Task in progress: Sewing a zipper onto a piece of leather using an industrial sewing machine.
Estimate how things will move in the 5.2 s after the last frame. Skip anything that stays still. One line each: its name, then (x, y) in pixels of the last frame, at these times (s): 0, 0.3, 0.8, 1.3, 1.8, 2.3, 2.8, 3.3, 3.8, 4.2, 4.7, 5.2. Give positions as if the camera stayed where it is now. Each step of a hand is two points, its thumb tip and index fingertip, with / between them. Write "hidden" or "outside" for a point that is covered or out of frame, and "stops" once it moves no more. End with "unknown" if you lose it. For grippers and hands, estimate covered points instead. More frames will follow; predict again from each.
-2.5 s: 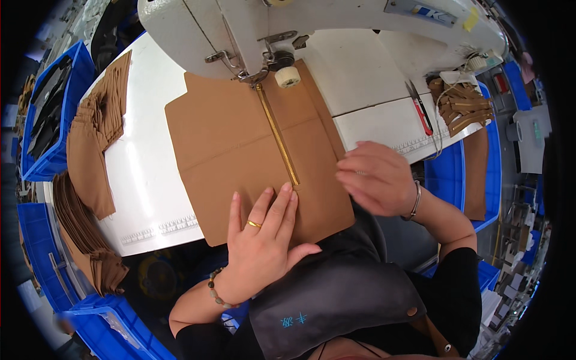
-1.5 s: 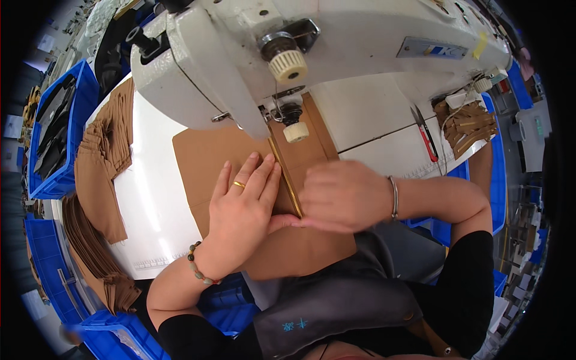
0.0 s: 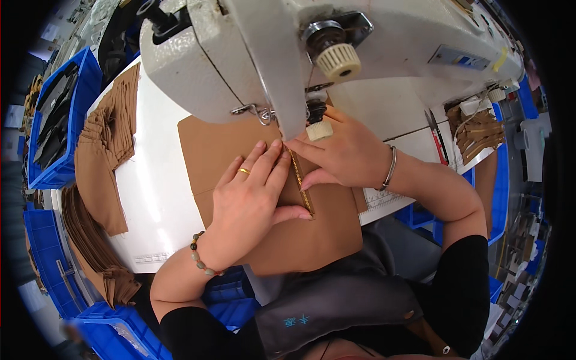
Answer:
brown leather panel with gold zipper: (272, 184) (271, 183) (272, 185) (269, 169) (270, 170) (267, 162) (269, 148) (265, 139) (262, 141) (259, 135) (257, 131) (254, 130)
left hand: (303, 213)/(284, 155) (302, 211)/(283, 153) (303, 221)/(283, 162) (298, 202)/(274, 145) (299, 202)/(276, 148) (296, 193)/(274, 139) (289, 181)/(269, 137) (287, 167)/(269, 131) (295, 196)/(285, 156) (295, 184)/(280, 144) (292, 180)/(277, 143) (277, 193)/(281, 148)
right hand: (307, 187)/(295, 146) (304, 180)/(303, 141) (314, 200)/(296, 159) (309, 180)/(300, 146) (310, 184)/(294, 146) (310, 180)/(298, 146) (311, 183)/(299, 151) (311, 180)/(298, 146) (309, 182)/(301, 155) (307, 174)/(297, 146) (307, 167)/(299, 141) (314, 201)/(310, 160)

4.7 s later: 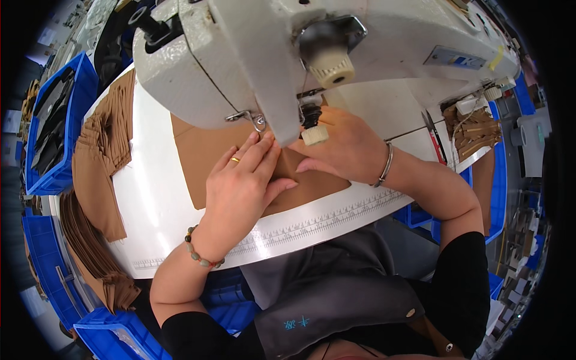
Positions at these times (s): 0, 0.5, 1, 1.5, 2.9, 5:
brown leather panel with gold zipper: (254, 135) (251, 135) (245, 132) (251, 132) (244, 129) (240, 113)
left hand: (290, 184)/(274, 147) (275, 197)/(278, 152) (264, 147)/(260, 152) (273, 180)/(282, 151) (294, 181)/(274, 141) (293, 164)/(279, 128)
right hand: (304, 171)/(296, 145) (312, 205)/(307, 163) (308, 165)/(298, 156) (308, 172)/(301, 165) (302, 162)/(294, 136) unknown

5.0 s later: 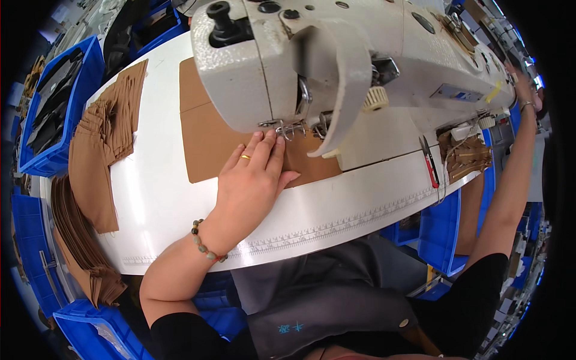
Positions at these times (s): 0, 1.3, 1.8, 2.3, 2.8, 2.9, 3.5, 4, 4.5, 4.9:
brown leather panel with gold zipper: (245, 121) (235, 119) (241, 134) (327, 139) (331, 138) (328, 138) (329, 136) (339, 130) (349, 147) (323, 139)
left hand: (291, 174)/(281, 139) (287, 171)/(272, 151) (329, 160)/(316, 127) (247, 183)/(271, 171) (249, 179)/(273, 170) (248, 180)/(271, 171) (257, 177)/(283, 163) (296, 146)/(308, 122) (293, 175)/(318, 148) (274, 178)/(286, 146)
right hand: (507, 66)/(511, 66) (511, 86)/(503, 80) (506, 97)/(498, 86) (508, 80)/(500, 75) (491, 102)/(493, 100) (504, 92)/(497, 91) (509, 79)/(504, 79) (387, 219)/(380, 207) (383, 173)/(379, 151) (414, 210)/(414, 193)

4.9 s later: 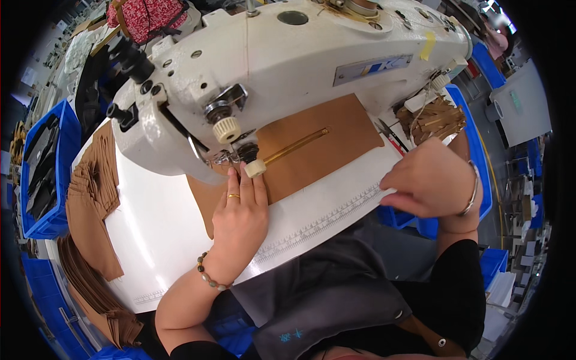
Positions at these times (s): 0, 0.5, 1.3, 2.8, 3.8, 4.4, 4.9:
brown leather panel with gold zipper: (286, 151) (292, 141) (283, 152) (275, 147) (266, 152) (281, 147) (294, 139)
left hand: (248, 198)/(252, 167) (215, 190)/(228, 174) (261, 208)/(236, 169) (248, 182)/(239, 157) (249, 180)/(240, 158) (251, 186)/(244, 165) (246, 194)/(236, 172)
right hand: (391, 201)/(388, 183) (283, 174)/(281, 167) (282, 198)/(274, 163) (476, 37)/(471, 36) (484, 40)/(478, 34) (466, 91)/(454, 78) (264, 175)/(259, 163)

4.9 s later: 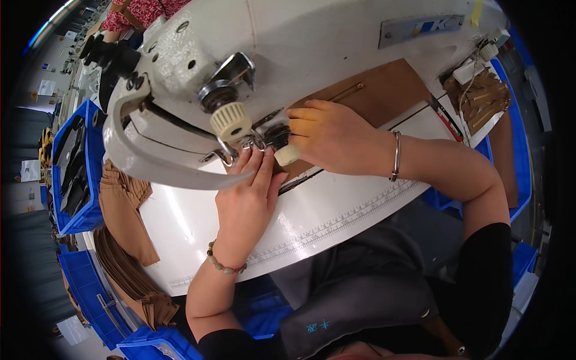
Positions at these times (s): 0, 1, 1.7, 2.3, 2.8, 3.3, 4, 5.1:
brown leather panel with gold zipper: (328, 112) (322, 110) (329, 109) (329, 106) (336, 117) (339, 126) (337, 190) (337, 194)
left hand: (280, 174)/(268, 152) (275, 164)/(266, 145) (239, 253)/(226, 216) unknown
right hand: (298, 153)/(292, 140) (294, 143)/(287, 132) (301, 147)/(297, 135) (291, 155)/(281, 134) (299, 152)/(286, 135) (327, 161)/(316, 144) (308, 184)/(286, 146) (321, 192)/(289, 145)

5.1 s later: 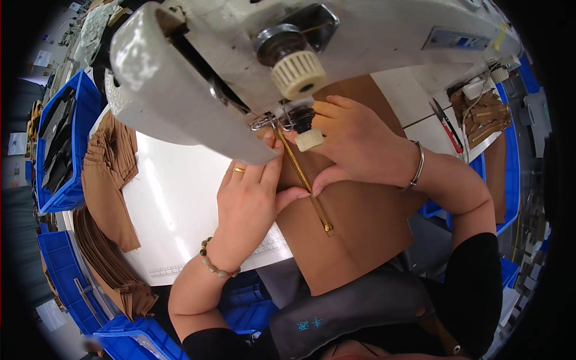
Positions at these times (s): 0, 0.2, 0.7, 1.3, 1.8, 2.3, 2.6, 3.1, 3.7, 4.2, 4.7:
brown leather panel with gold zipper: (337, 191) (338, 191) (337, 190) (333, 170) (333, 176) (330, 177) (350, 169) (359, 166) (357, 162) (362, 159) (363, 161)
left hand: (299, 194)/(278, 148) (299, 195)/(277, 146) (299, 194)/(277, 147) (262, 247)/(268, 206) (299, 230)/(303, 218) (307, 238)/(314, 228) (318, 239)/(314, 226) (325, 236)/(319, 226) (333, 238)/(322, 235) (337, 241)/(328, 238) (334, 240)/(323, 235)
right hand: (321, 188)/(294, 134) (323, 190)/(296, 131) (321, 190)/(296, 131) (350, 286)/(317, 238) (363, 247)/(335, 235) (405, 245)/(372, 193) (426, 166)/(411, 145) (397, 186)/(393, 165) (338, 126)/(332, 114) (347, 118)/(342, 107) (374, 164)/(368, 151)

